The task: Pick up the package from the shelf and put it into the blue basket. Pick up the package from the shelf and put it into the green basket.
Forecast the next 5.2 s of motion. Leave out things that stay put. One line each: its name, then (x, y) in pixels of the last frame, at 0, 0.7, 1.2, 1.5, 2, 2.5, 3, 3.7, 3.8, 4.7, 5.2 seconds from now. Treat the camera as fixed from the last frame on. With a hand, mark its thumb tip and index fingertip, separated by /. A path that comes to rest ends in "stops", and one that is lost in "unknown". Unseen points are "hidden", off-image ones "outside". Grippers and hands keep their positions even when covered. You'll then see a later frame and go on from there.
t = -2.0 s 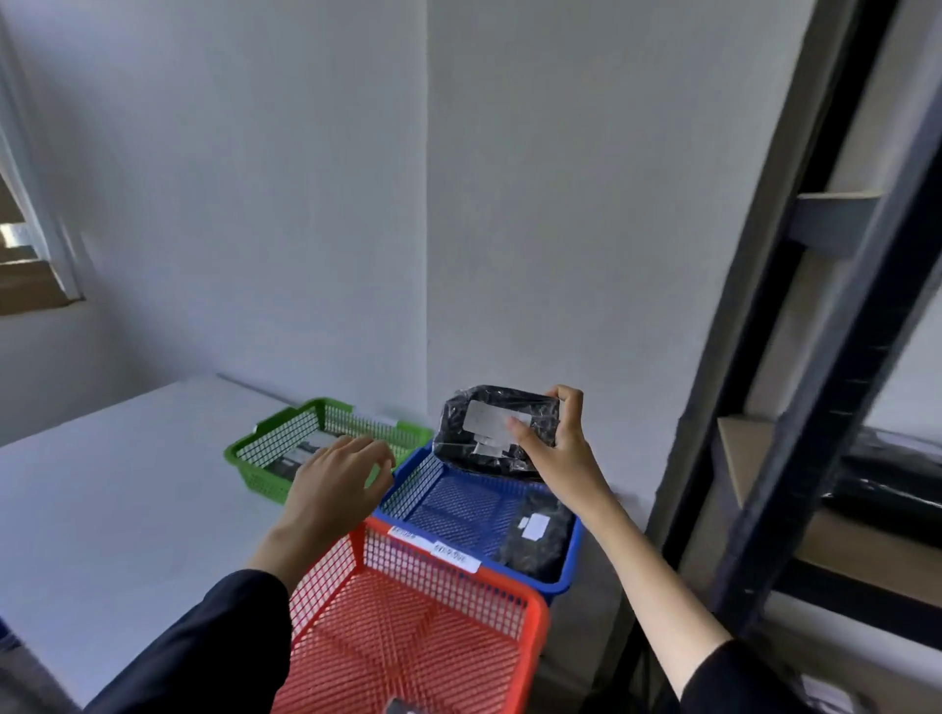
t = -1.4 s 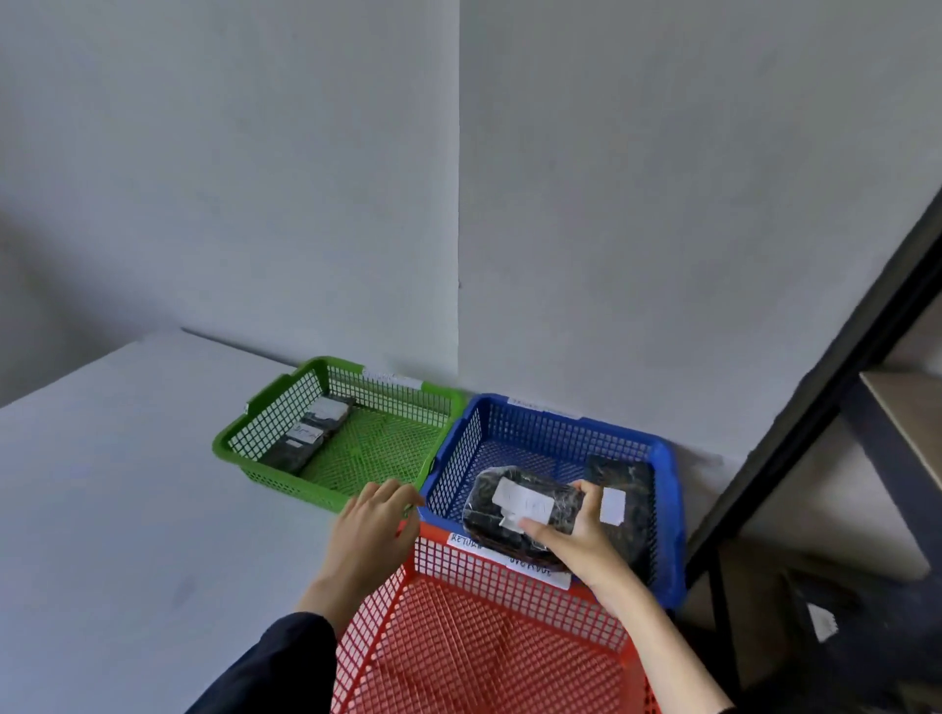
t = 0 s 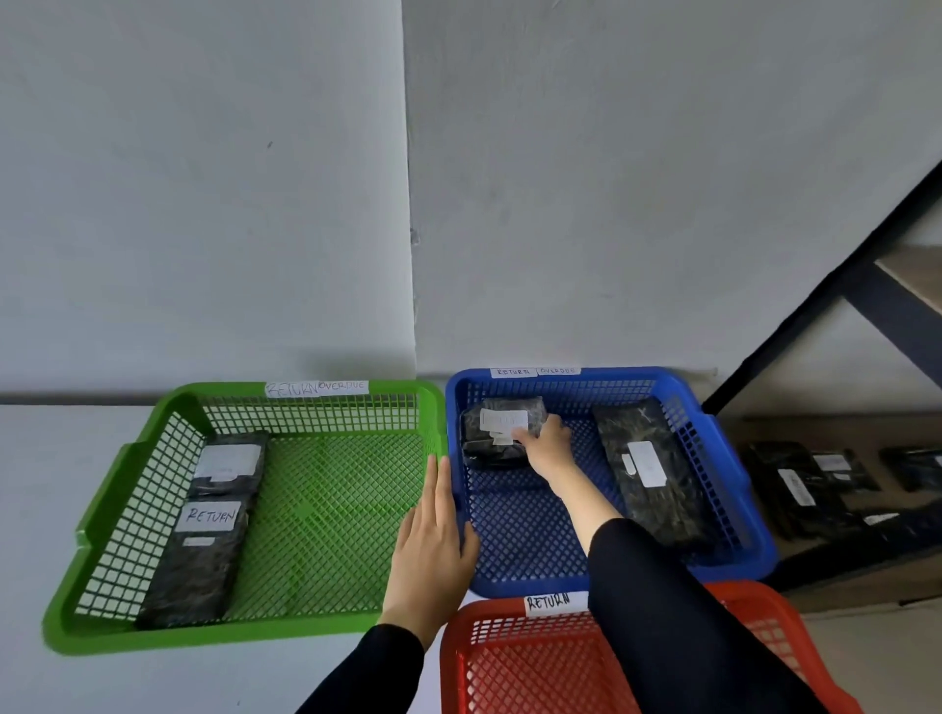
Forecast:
left hand: (471, 514)/(442, 452) (507, 468)/(494, 408) outside unknown
right hand: (515, 429)/(543, 422) (607, 378)/(609, 370) outside unknown

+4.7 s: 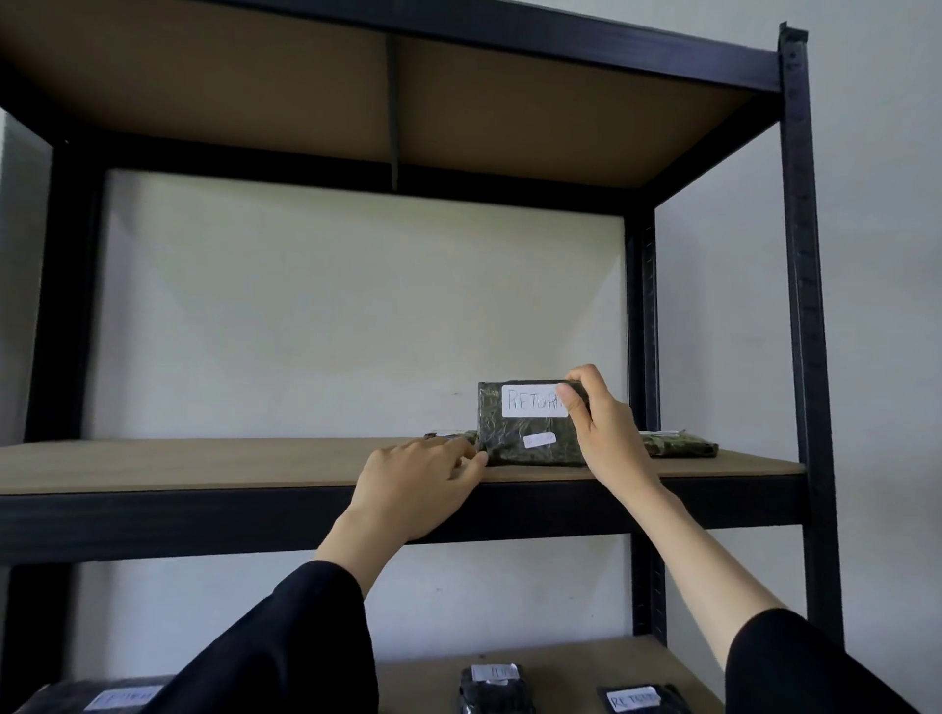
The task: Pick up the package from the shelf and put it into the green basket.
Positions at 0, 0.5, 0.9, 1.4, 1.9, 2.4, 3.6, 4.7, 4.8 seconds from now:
flat dark package with RETURN label and small sticker: (531, 423) (48, 480) hidden hidden hidden outside outside hidden hidden
left hand: (481, 448)/(470, 457) outside unknown
right hand: (559, 385)/(564, 391) (162, 407)/(176, 419) outside unknown

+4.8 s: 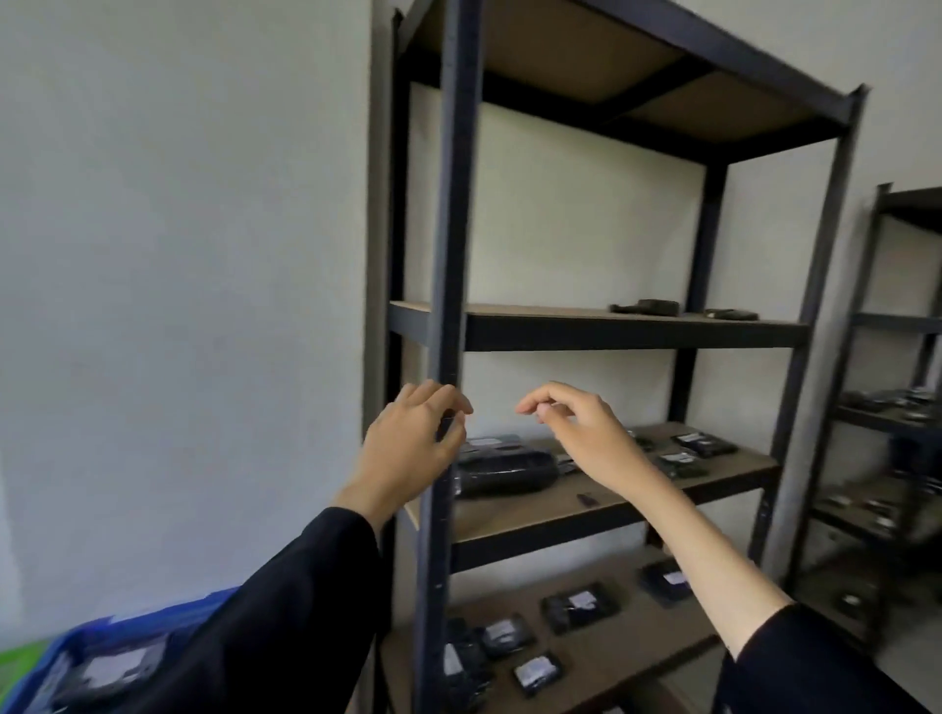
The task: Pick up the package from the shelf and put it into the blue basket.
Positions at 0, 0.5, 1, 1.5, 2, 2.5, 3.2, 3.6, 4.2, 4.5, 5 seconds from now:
small olive-black packet with RETURN label: (624, 309) (624, 309) (624, 309) (624, 309) (625, 309) (658, 307) (674, 300) (655, 318) outside outside outside
left hand: (462, 411)/(470, 407) (611, 344)/(612, 335) (642, 305)/(615, 319) (641, 314)/(618, 321) (647, 315)/(625, 321) (649, 303)/(627, 315) (646, 307)/(636, 317) (600, 370)/(580, 359) outside outside outside
right hand: (538, 405)/(515, 413) (671, 358)/(650, 359) (677, 302)/(662, 304) (637, 310)/(627, 299) (633, 317)/(624, 308) (660, 317)/(654, 302) (668, 315)/(670, 294) (637, 340)/(646, 310) outside outside outside/(137, 706)

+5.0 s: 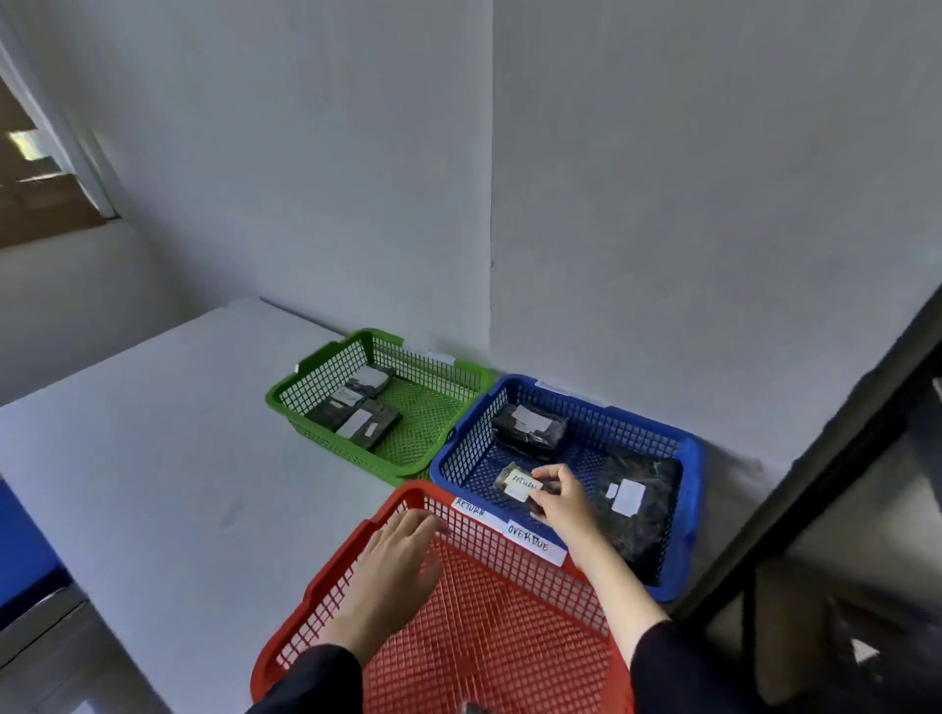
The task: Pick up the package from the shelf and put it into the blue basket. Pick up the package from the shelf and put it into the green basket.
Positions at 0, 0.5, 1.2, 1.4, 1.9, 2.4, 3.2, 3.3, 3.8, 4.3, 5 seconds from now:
small olive-black packet with RETURN label: (525, 487) (503, 507) (491, 499) stops
left hand: (444, 537)/(455, 511) (450, 505)/(461, 500) (446, 491)/(470, 482) (461, 479)/(474, 457) (753, 524)/(746, 500) unknown
right hand: (533, 491)/(532, 477) (507, 513)/(510, 498) (509, 494)/(516, 482) (532, 480)/(533, 471) (848, 526)/(805, 504) unknown

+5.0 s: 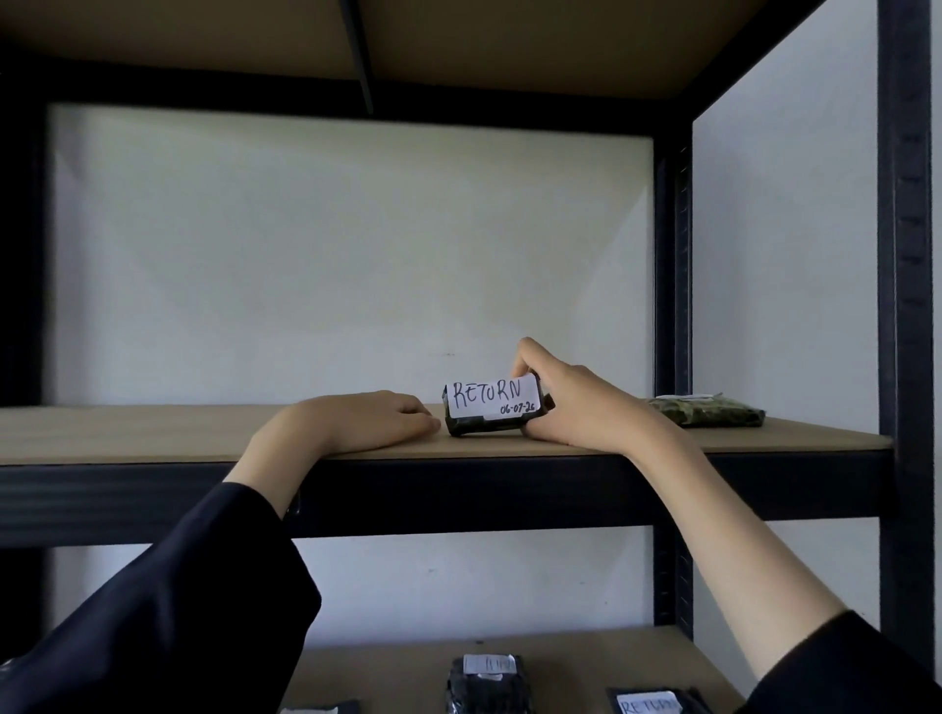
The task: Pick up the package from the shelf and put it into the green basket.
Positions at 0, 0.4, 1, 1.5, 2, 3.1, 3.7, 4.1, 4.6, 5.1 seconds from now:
small black box package with dated RETURN label: (495, 405) (474, 380) outside hidden hidden hidden outside outside outside outside
left hand: (438, 416)/(437, 423) (404, 417)/(411, 434) outside unknown
right hand: (531, 421)/(522, 389) (504, 413)/(506, 375) outside unknown

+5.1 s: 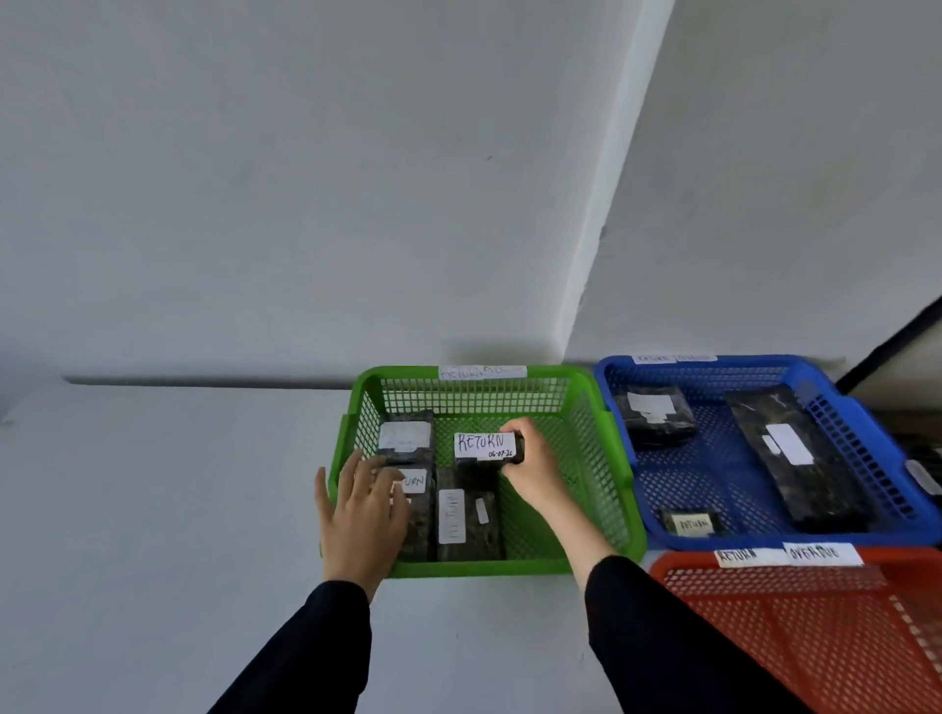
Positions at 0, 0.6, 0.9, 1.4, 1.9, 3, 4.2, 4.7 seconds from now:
small black box package with dated RETURN label: (487, 449) (481, 438) (542, 475) (553, 537) (565, 548) hidden hidden hidden
left hand: (393, 489)/(392, 491) (387, 496)/(384, 480) (388, 497)/(384, 485) (388, 498)/(387, 490) (469, 462)/(483, 441) unknown
right hand: (508, 462)/(501, 438) (505, 452)/(493, 428) (568, 485)/(553, 446) (583, 521)/(533, 504) (629, 485)/(557, 456) unknown

